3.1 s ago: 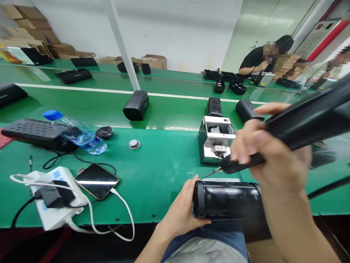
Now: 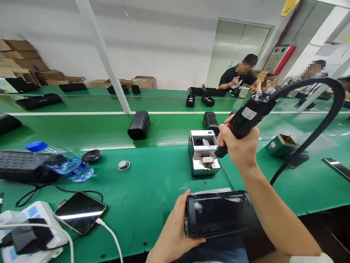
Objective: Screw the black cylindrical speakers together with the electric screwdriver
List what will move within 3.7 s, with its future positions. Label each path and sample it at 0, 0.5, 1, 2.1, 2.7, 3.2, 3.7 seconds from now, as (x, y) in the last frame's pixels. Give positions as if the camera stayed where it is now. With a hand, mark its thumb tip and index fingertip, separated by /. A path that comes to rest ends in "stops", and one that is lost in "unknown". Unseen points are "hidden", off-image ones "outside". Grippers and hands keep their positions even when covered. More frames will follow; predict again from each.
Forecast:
black electric screwdriver: (244, 121) (249, 122) (253, 121) (281, 156) (259, 173) (250, 172) (252, 139)
left hand: (198, 240)/(189, 191) (199, 240)/(189, 191) (200, 241)/(190, 191) (199, 240)/(189, 191) (203, 244)/(193, 195) stops
right hand: (219, 125)/(225, 125) (222, 126)/(230, 128) (223, 126)/(231, 127) (266, 148)/(280, 137) (241, 168)/(255, 161) (236, 168)/(247, 159) (240, 132)/(255, 124)

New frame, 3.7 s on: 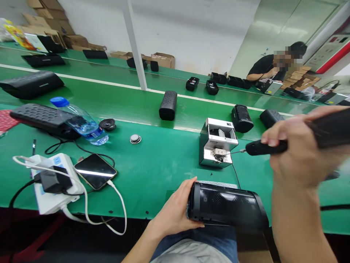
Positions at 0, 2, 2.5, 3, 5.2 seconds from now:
black electric screwdriver: (304, 137) hidden hidden (325, 136) hidden
black cylindrical speaker: (227, 206) hidden (222, 200) (227, 206) (222, 212)

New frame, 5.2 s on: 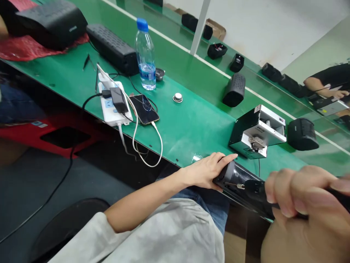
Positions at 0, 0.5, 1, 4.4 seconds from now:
left hand: (221, 194)/(237, 155) (222, 193)/(237, 156) (212, 191)/(232, 154) (214, 191)/(234, 152)

